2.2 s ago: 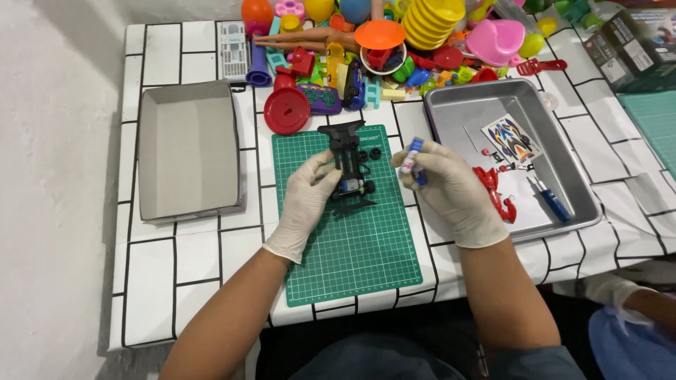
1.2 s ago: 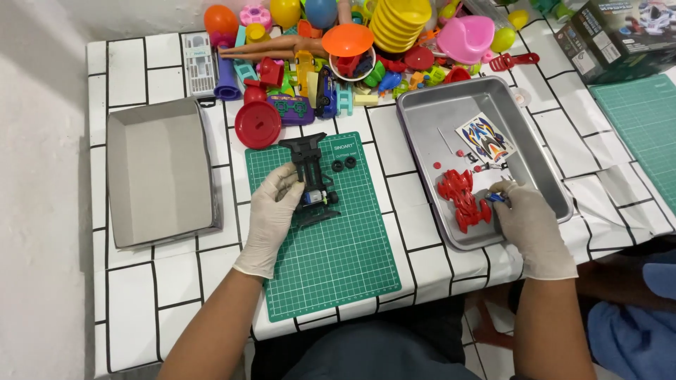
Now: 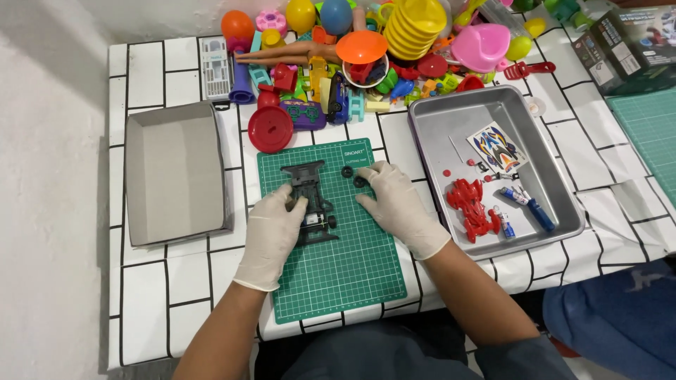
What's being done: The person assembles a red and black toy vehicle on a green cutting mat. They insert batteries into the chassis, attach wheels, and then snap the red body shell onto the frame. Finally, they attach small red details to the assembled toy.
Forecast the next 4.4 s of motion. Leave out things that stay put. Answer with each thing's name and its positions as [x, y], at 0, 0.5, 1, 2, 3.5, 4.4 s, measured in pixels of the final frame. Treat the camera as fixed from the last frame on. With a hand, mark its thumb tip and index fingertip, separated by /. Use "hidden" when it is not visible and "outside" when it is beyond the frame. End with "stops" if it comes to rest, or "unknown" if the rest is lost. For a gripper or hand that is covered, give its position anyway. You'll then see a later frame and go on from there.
small black wheel: [346, 171] [346, 171] [336, 171] [313, 169] [322, 175] [345, 168]
thin metal axle: [455, 148] [455, 148] [416, 157] [325, 178] [329, 181] [331, 184]
left hand: [303, 198]/[293, 189] [344, 189]/[343, 170] [358, 186]/[356, 175] [312, 168]/[312, 160] [323, 177]/[318, 174] [290, 167]/[281, 166]
right hand: [360, 198]/[359, 174] [465, 149]/[465, 150] [450, 152]/[458, 153] [339, 185]/[330, 178] [342, 185]/[336, 182] [340, 177]/[345, 165]

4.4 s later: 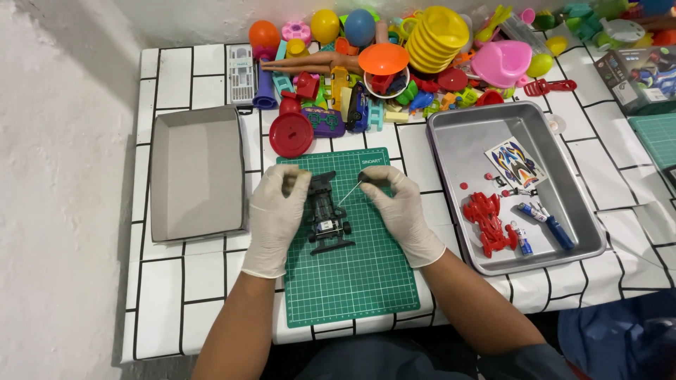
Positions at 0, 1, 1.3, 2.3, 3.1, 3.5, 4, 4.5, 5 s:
black toy car chassis: [324, 212] [330, 200] [329, 200] [337, 204] [339, 205] [346, 195] [321, 232] [320, 193] [303, 186]
small black wheel: [363, 177] [364, 180] [363, 180] [366, 178] [361, 175] [380, 180] [343, 195] [308, 209] hidden
small black wheel: hidden hidden hidden hidden hidden hidden hidden [365, 181] [351, 194]
left hand: [311, 174]/[302, 173] [314, 190]/[314, 196] [315, 189]/[315, 194] [341, 190]/[337, 177] [347, 194]/[339, 183] [351, 209]/[349, 182] [324, 192]/[342, 174] [318, 194]/[318, 163] [320, 184]/[315, 167]
right hand: [359, 186]/[364, 175] [363, 186]/[372, 174] [361, 186]/[370, 174] [363, 185]/[368, 168] [358, 188]/[364, 172] [357, 183]/[356, 157] [339, 187]/[320, 181] [359, 194]/[364, 174] [352, 203]/[344, 173]

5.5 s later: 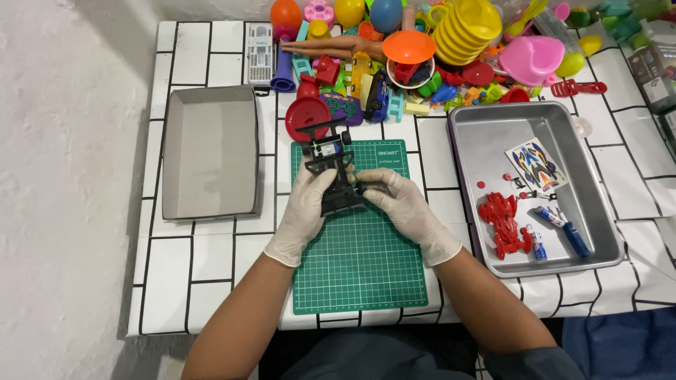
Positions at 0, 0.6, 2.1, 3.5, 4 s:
black toy car chassis: [331, 168] [330, 171] [334, 174] [337, 166] [341, 152]
small black wheel: [359, 189] [360, 189] [359, 195] [364, 178] [371, 158]
right hand: [361, 194]/[355, 174] [363, 191]/[356, 178] [359, 200]/[358, 184] [397, 184]/[384, 187] [365, 187]/[361, 189]

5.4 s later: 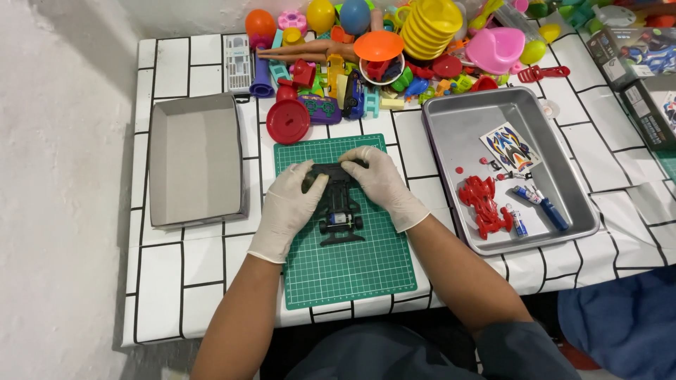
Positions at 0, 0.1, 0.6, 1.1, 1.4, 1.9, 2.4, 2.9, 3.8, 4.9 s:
black toy car chassis: [338, 203] [339, 205] [340, 205] [342, 206] [342, 206] [342, 204] [340, 207] [338, 233] [338, 233] [335, 208]
red toy car body shell: [483, 205] [483, 205] [483, 205] [480, 193] [478, 193] [479, 196] [461, 167] [351, 209] [345, 206] [350, 200]
left hand: [326, 174]/[316, 165] [324, 176]/[312, 167] [326, 188]/[319, 169] [331, 176]/[326, 162] [330, 177]/[328, 164] [332, 179]/[331, 165] [332, 179]/[334, 166] [343, 185]/[351, 185] [341, 219]/[335, 209] [339, 186]/[325, 163]
right hand: [343, 164]/[339, 157] [341, 164]/[339, 159] [352, 160]/[347, 153] [473, 197]/[491, 181] [469, 207]/[493, 183] [476, 211]/[495, 178] [462, 189]/[464, 145] [369, 203]/[345, 198] [347, 248]/[343, 212] [364, 235]/[357, 208]

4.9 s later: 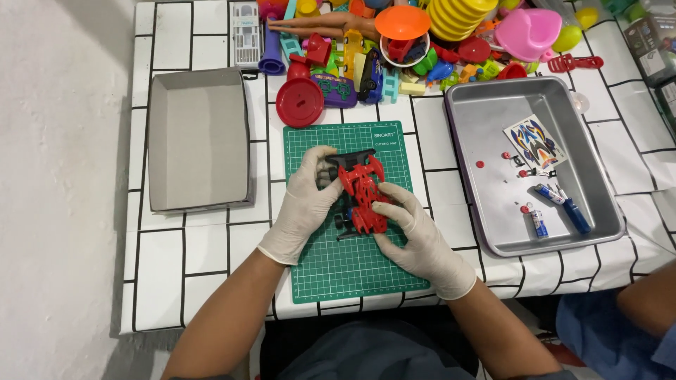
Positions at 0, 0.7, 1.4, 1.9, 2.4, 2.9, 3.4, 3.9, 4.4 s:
black toy car chassis: [346, 203] [347, 204] [347, 202] [347, 203] [348, 204] [348, 207] [338, 186] [339, 173] [337, 171]
red toy car body shell: [362, 194] [362, 194] [362, 191] [361, 194] [362, 193] [361, 193] [350, 160] [340, 146] [340, 146]
small black wheel: [332, 173] hidden hidden hidden hidden [338, 177] [325, 138] [317, 132] hidden
left hand: [352, 178]/[337, 152] [355, 188]/[342, 150] [354, 186]/[343, 151] [355, 190]/[346, 149] [355, 191]/[348, 151] [355, 189]/[347, 149] [346, 154]/[348, 127] [340, 144]/[335, 131] [339, 146]/[340, 134]
right hand: [375, 231]/[370, 203] [371, 230]/[369, 204] [369, 225]/[370, 202] [366, 228]/[366, 204] [368, 229]/[371, 204] [367, 230]/[370, 203] [354, 201]/[359, 160] [351, 176]/[349, 144] [350, 176]/[347, 146]

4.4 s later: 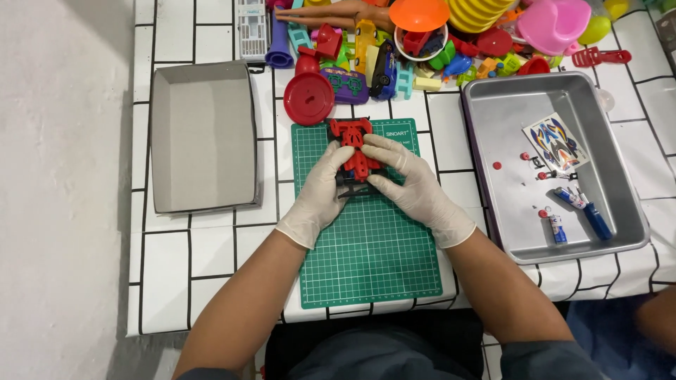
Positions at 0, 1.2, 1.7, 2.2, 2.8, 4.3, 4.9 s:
black toy car chassis: [351, 174] [352, 178] [360, 177] [366, 183] stops
left hand: [352, 147]/[353, 134] [370, 155]/[362, 135] [377, 157]/[363, 123] [382, 165]/[372, 137] [383, 169]/[369, 146] [379, 168]/[369, 145] [374, 169]/[372, 147]
right hand: [364, 179]/[362, 148] [368, 178]/[361, 148] [383, 160]/[378, 150] [372, 165]/[371, 156] [372, 167]/[373, 157] [468, 180]/[470, 167] [549, 166]/[543, 166]

